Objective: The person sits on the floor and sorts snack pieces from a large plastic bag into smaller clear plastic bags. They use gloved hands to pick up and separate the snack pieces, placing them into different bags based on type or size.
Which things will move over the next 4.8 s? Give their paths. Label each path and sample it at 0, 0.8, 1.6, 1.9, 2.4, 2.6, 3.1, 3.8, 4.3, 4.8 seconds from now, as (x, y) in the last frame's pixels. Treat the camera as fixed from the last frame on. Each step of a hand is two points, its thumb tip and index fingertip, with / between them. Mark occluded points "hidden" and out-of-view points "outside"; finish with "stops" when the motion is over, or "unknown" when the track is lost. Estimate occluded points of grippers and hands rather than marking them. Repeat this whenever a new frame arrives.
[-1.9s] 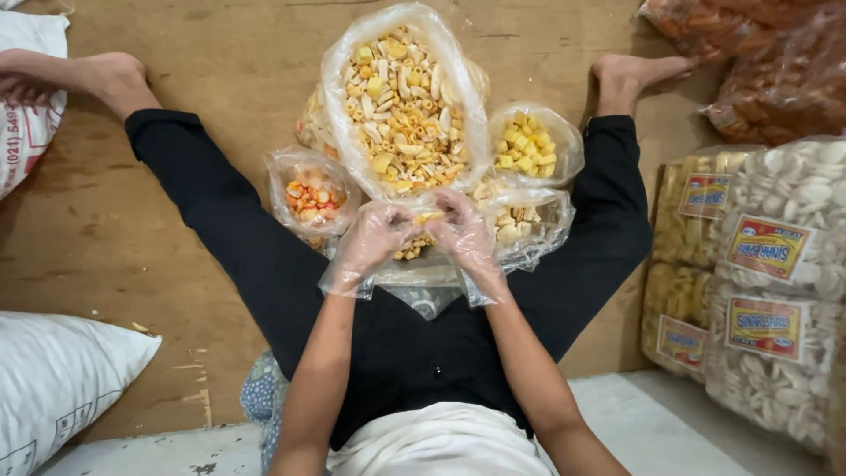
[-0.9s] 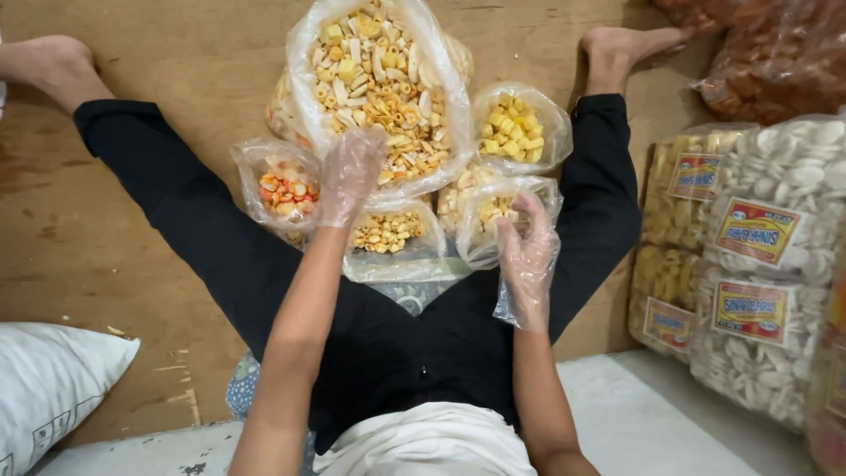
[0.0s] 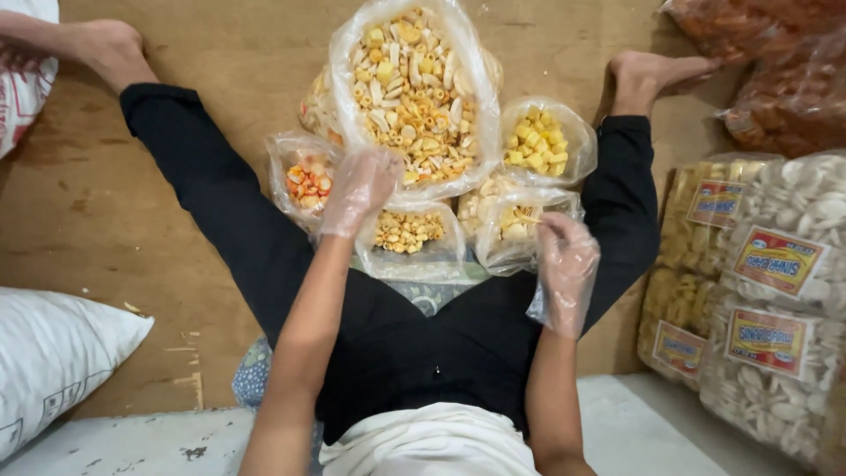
pale yellow snack chip: hidden hidden hidden (433, 137) (473, 203) (532, 214) hidden hidden hidden hidden
left hand: (401, 167)/(396, 172) (384, 164)/(387, 154) (385, 163)/(391, 151) (402, 153)/(399, 135) (440, 187)/(441, 182) (427, 183)/(431, 179) (470, 212)/(473, 213) (383, 164)/(377, 175) (417, 183)/(418, 178) (391, 165)/(392, 172)
right hand: (541, 226)/(540, 217) (403, 181)/(400, 170) (419, 137)/(418, 125) (431, 148)/(436, 134) (480, 207)/(481, 180) (539, 217)/(542, 198) (476, 224)/(483, 206) (538, 236)/(547, 215) (427, 186)/(428, 174) (531, 226)/(537, 218)

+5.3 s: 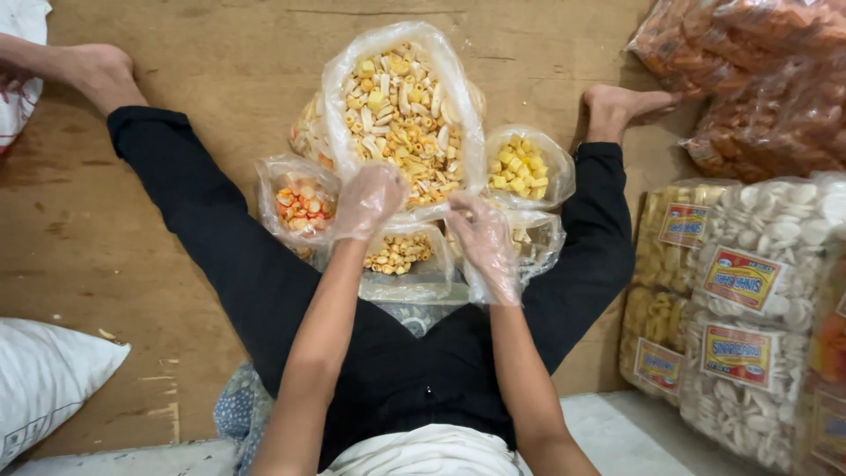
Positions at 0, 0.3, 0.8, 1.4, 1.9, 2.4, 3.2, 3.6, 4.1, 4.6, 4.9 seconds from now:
pale yellow snack chip: hidden hidden hidden hidden hidden (410, 190) (426, 204) (513, 229) hidden hidden hidden
left hand: (402, 191)/(405, 197) (411, 223)/(423, 213) (388, 197)/(387, 201) (379, 200)/(383, 205) (383, 200)/(384, 205) (399, 191)/(400, 186) (422, 213)/(417, 211) (414, 208)/(411, 204) (430, 222)/(425, 207) (423, 214)/(422, 210) (407, 201)/(404, 197)
right hand: (443, 213)/(447, 199) (428, 207)/(430, 200) (516, 233)/(522, 216) (402, 188)/(410, 168) (405, 179)/(413, 177) (417, 201)/(426, 196) (434, 206)/(438, 198) (520, 227)/(523, 219) (429, 216)/(431, 206) (443, 227)/(442, 215) (522, 246)/(527, 233)

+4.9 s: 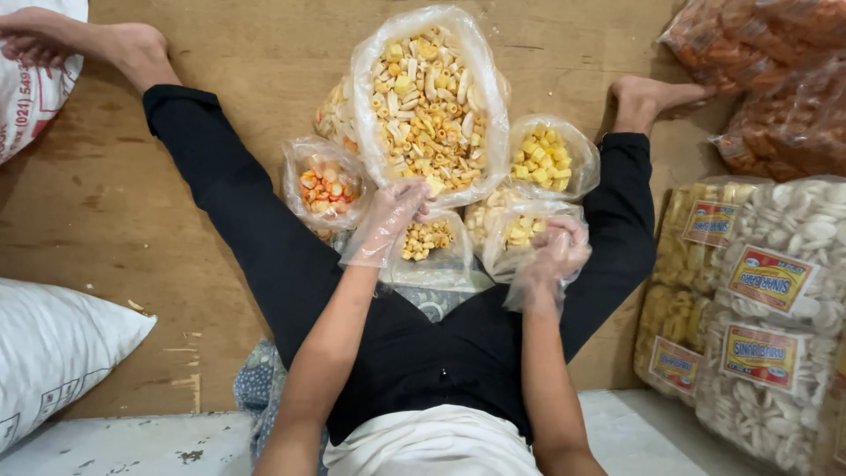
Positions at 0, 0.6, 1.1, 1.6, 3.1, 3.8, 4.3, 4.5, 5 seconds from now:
pale yellow snack chip: (435, 185) (454, 202) (457, 202) (452, 205) (456, 218) (496, 221) (525, 223) hidden hidden
left hand: (429, 188)/(426, 184) (450, 207)/(445, 197) (446, 208)/(447, 197) (443, 206)/(441, 196) (457, 205)/(455, 199) (464, 214)/(458, 203) (459, 212)/(455, 202) (470, 227)/(469, 213) (447, 199)/(444, 184)
right hand: (542, 237)/(548, 224) (455, 212)/(466, 198) (449, 208)/(458, 213) (454, 212)/(461, 212) (455, 229)/(462, 210) (484, 233)/(476, 223) (522, 234)/(530, 213) (452, 238)/(460, 215) (537, 235)/(536, 216)

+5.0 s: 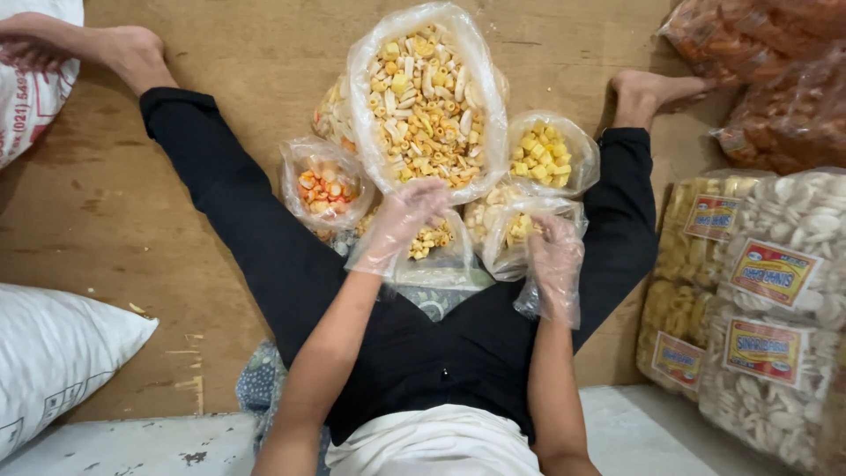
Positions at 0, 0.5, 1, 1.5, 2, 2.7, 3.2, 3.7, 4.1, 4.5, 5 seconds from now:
left hand: (446, 199)/(443, 184) (415, 173)/(408, 164) (413, 169)/(407, 162) (416, 175)/(414, 170) (405, 169)/(416, 172) (418, 173)/(429, 168) (425, 181)/(433, 166) (418, 191)/(417, 172) (415, 189)/(410, 172) (416, 192)/(411, 172) (435, 210)/(435, 189)
right hand: (537, 234)/(536, 215) (452, 173)/(460, 170) (465, 143)/(482, 108) (466, 169)/(477, 150) (420, 174)/(420, 155) (423, 179)/(418, 171) (431, 175)/(425, 173) (446, 184)/(439, 179) (424, 262)/(423, 244) (427, 239)/(423, 225) (428, 212)/(425, 202)

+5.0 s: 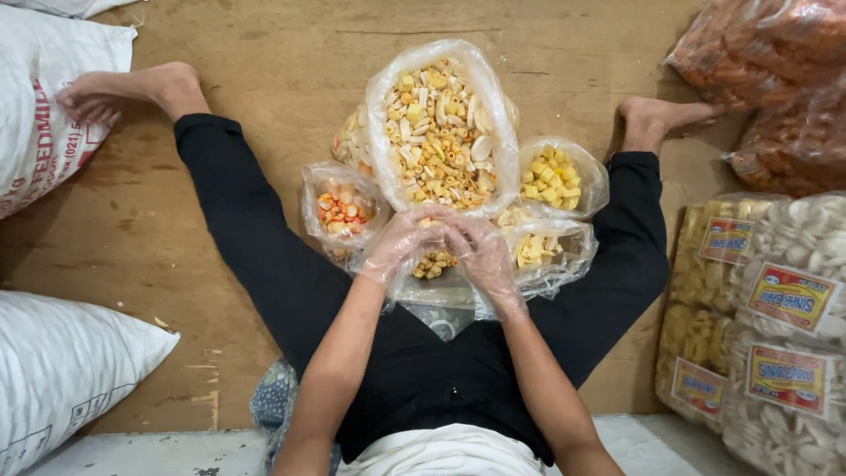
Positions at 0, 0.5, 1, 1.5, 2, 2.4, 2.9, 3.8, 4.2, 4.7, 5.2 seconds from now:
left hand: (447, 228)/(448, 208) (436, 208)/(433, 193) (449, 210)/(454, 200) (427, 199)/(426, 190) (439, 221)/(461, 220) (442, 254)/(451, 244) (407, 233)/(414, 250) (459, 249)/(455, 267) (426, 256)/(422, 261) (431, 254)/(419, 258) (422, 252)/(425, 263)
right hand: (440, 229)/(437, 220) (430, 241)/(435, 223) (454, 225)/(455, 212) (552, 253)/(552, 245) (499, 258)/(485, 243) (448, 269)/(438, 250) (503, 232)/(490, 228) (437, 260)/(439, 257) (437, 279)/(439, 283) (424, 270)/(431, 278) (444, 261)/(436, 252)

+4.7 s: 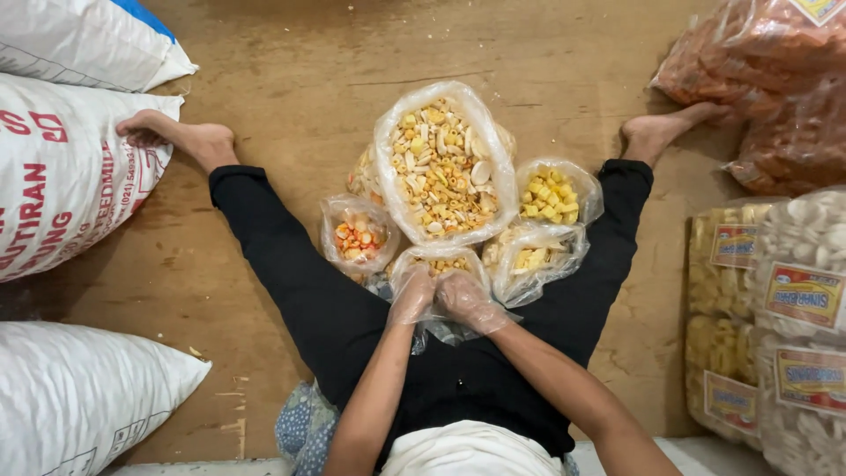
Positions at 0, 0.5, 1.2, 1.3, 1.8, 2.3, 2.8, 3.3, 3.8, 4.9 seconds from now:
left hand: (444, 278)/(433, 283) (433, 274)/(437, 284) (441, 282)/(443, 283) (439, 282)/(442, 284) (438, 285)/(438, 288) (441, 275)/(441, 284) (450, 289)/(453, 290) (434, 266)/(429, 268) (426, 204)/(427, 200) (425, 230)/(429, 232)
right hand: (437, 291)/(444, 299) (454, 280)/(446, 273) (441, 284)/(449, 289) (445, 283)/(451, 289) (444, 293)/(453, 295) (458, 287)/(456, 282) (446, 295)/(460, 294) (452, 291)/(462, 284) (474, 206)/(488, 215) (449, 218)/(452, 210)

